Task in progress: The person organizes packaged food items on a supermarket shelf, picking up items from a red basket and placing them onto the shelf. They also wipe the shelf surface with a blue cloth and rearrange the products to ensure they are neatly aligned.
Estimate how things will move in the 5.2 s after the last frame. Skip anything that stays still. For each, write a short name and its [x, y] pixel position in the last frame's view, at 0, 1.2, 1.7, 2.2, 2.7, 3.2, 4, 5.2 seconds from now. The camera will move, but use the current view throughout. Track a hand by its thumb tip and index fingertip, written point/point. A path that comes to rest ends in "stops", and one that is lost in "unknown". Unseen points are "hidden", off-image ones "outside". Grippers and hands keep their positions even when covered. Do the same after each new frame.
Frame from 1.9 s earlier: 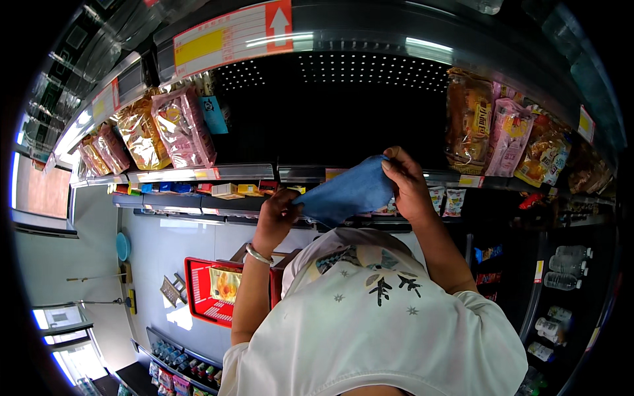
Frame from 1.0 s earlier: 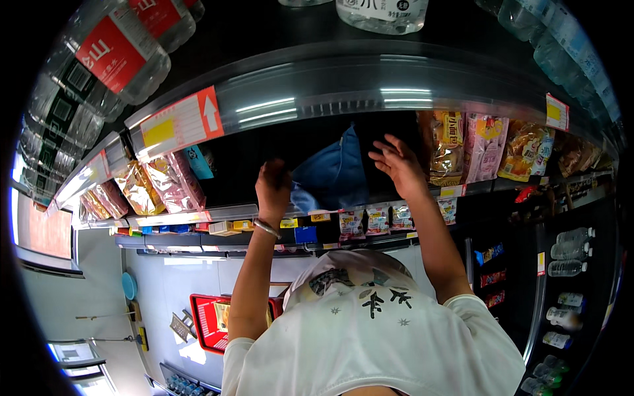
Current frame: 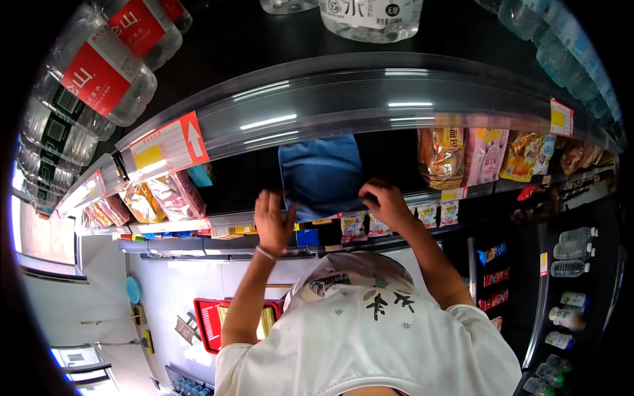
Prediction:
blue cloth: [322, 176] [322, 178] [321, 178] [318, 164] [322, 167] [321, 160] [300, 161] [273, 152]
left hand: [291, 200]/[282, 193] [298, 230]/[293, 215] [287, 222]/[286, 215] [271, 156]/[267, 154] [303, 197]/[299, 176] [252, 186]/[239, 177] [254, 186]/[240, 175] [268, 289]/[260, 279]
right hand: [366, 203]/[365, 197] [376, 209]/[366, 198] [369, 201]/[369, 197] [355, 139]/[358, 135] [359, 167]/[367, 162] [356, 149]/[361, 141] [300, 175]/[295, 154] [275, 159]/[274, 135]

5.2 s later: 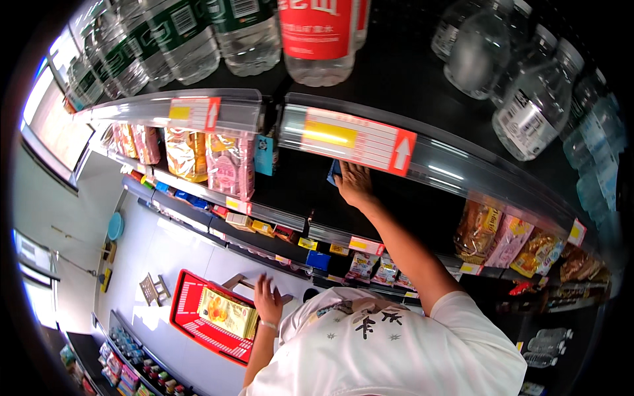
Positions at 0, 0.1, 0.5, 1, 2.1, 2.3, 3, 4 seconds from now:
blue cloth: [336, 171] [321, 168] [296, 175] [314, 193] hidden hidden [328, 172] [268, 264]
left hand: [274, 291]/[272, 279] [276, 317]/[271, 307] [283, 356]/[279, 353] [273, 331]/[270, 327] [281, 317]/[278, 315] [285, 326]/[282, 324] [296, 354]/[294, 354] [242, 318]/[240, 318]
right hand: [335, 178]/[343, 157] [321, 174]/[329, 153] [287, 188]/[291, 165] [310, 210]/[308, 187] [421, 196]/[435, 184] [373, 192]/[383, 178] [327, 186]/[326, 167] [276, 254]/[266, 239]

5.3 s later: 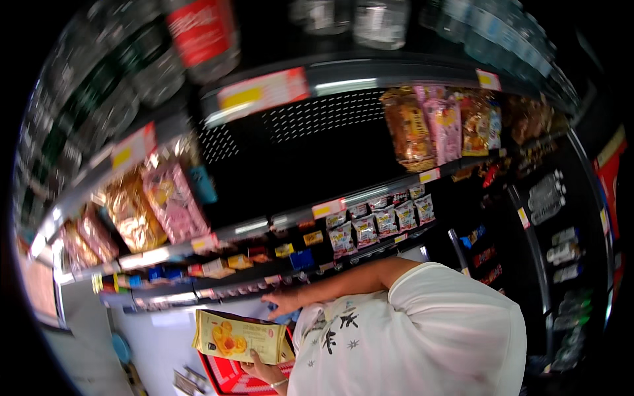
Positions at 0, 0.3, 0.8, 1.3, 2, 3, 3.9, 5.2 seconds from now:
blue cloth: [284, 314] [297, 270] [380, 169] [390, 163] [373, 206] [380, 166] [382, 169] [330, 232]
pale yellow pastry bag with gold edges: [241, 339] [249, 262] [353, 144] [376, 144] [372, 154] [376, 139] [379, 134] [372, 127]
left hand: [253, 352]/[243, 351] [262, 292]/[238, 287] [338, 172]/[322, 156] [355, 160]/[344, 148] [357, 168]/[338, 153] [356, 160]/[342, 135] [367, 153]/[347, 128] [343, 252]/[335, 247]
right hand: [272, 319]/[263, 303] [287, 276]/[281, 256] [371, 171]/[382, 147] [384, 173]/[400, 141] [370, 211]/[373, 178] [383, 163]/[395, 137] [384, 168]/[395, 139] [316, 235]/[307, 226]

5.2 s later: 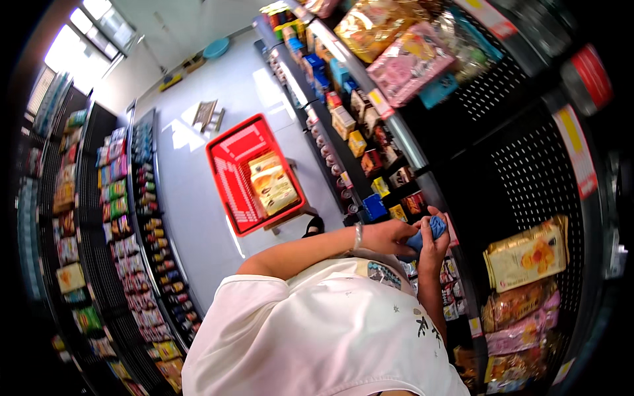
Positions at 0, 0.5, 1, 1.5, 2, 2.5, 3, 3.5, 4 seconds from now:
blue cloth: [428, 235] [353, 214] [336, 205] [324, 200] [355, 205] [464, 256] [480, 267] [481, 305] [469, 299]
yellow croissant bag: [275, 190] [271, 187] [275, 186] [275, 189] [286, 165] [422, 187] [495, 239] [506, 266] [500, 269]
left hand: [409, 252]/[412, 242] [275, 203]/[266, 198] [280, 198]/[278, 198] [273, 194]/[274, 194] [283, 170]/[284, 164] [383, 183]/[389, 170] [459, 227]/[466, 215] [481, 251]/[487, 242] [471, 254]/[484, 236]
right hand: [425, 221]/[430, 209] [346, 201]/[347, 190] [328, 192]/[331, 184] [317, 190]/[322, 181] [353, 191]/[362, 183] [469, 246]/[481, 243] [486, 259]/[494, 258] [487, 300]/[501, 300] [474, 293]/[490, 293]

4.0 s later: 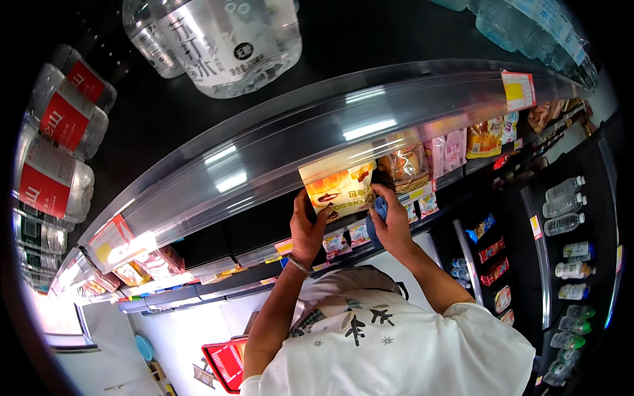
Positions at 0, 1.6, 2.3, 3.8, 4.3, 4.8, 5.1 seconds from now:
blue cloth: [377, 217] [268, 333] [265, 334] [321, 264] [366, 218] [355, 223] [371, 224]
yellow croissant bag: [342, 185] [338, 182] [338, 182] [338, 182] [331, 185] [319, 187] [315, 190]
pale yellow pastry bag with gold edges: hidden [264, 347] [266, 345] [261, 186] [269, 182] [264, 181] [253, 168]
left hand: [327, 208]/[310, 189] [284, 343]/[285, 346] [284, 342]/[286, 345] [248, 195]/[239, 181] [259, 189]/[250, 176] [260, 196]/[245, 180] [242, 229]/[226, 215]
right hand: [373, 208]/[377, 187] [270, 336]/[255, 331] [268, 337]/[253, 333] [311, 256]/[308, 226] [359, 207]/[371, 179] [348, 211]/[358, 184] [364, 208]/[377, 182]

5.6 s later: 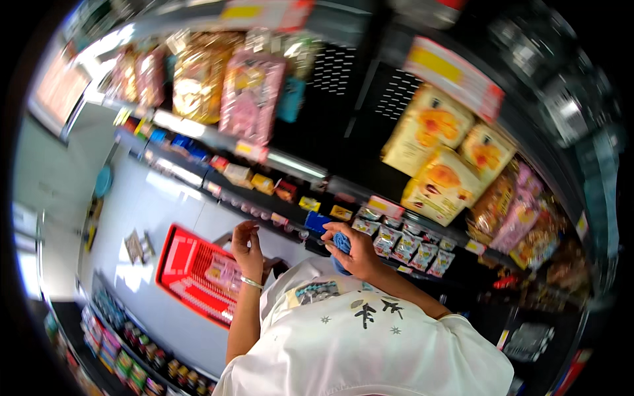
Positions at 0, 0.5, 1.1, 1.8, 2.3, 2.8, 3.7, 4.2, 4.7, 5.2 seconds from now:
blue cloth: [341, 247] [287, 258] [254, 269] [257, 266] [260, 271] [256, 278] [252, 285] [252, 270] [290, 228] [364, 151]
pink snack bag: [224, 274] [224, 274] [238, 269] [241, 268] [236, 273] [236, 274] [224, 289] [220, 271] [251, 211] [339, 124]
left hand: [254, 231]/[253, 224] [239, 302]/[235, 300] [247, 282]/[242, 282] [251, 285]/[250, 287] [244, 292]/[244, 296] [244, 287]/[243, 289] [223, 302]/[222, 296] [228, 289]/[218, 280] [249, 239]/[239, 221] [331, 129]/[324, 105]
right hand: [330, 245]/[328, 226] [278, 260]/[267, 246] [253, 277]/[241, 263] [251, 275]/[251, 266] [244, 269]/[241, 260] [242, 274]/[244, 259] [238, 292]/[240, 277] [238, 276]/[236, 257] [277, 230]/[276, 203] [355, 143]/[375, 126]

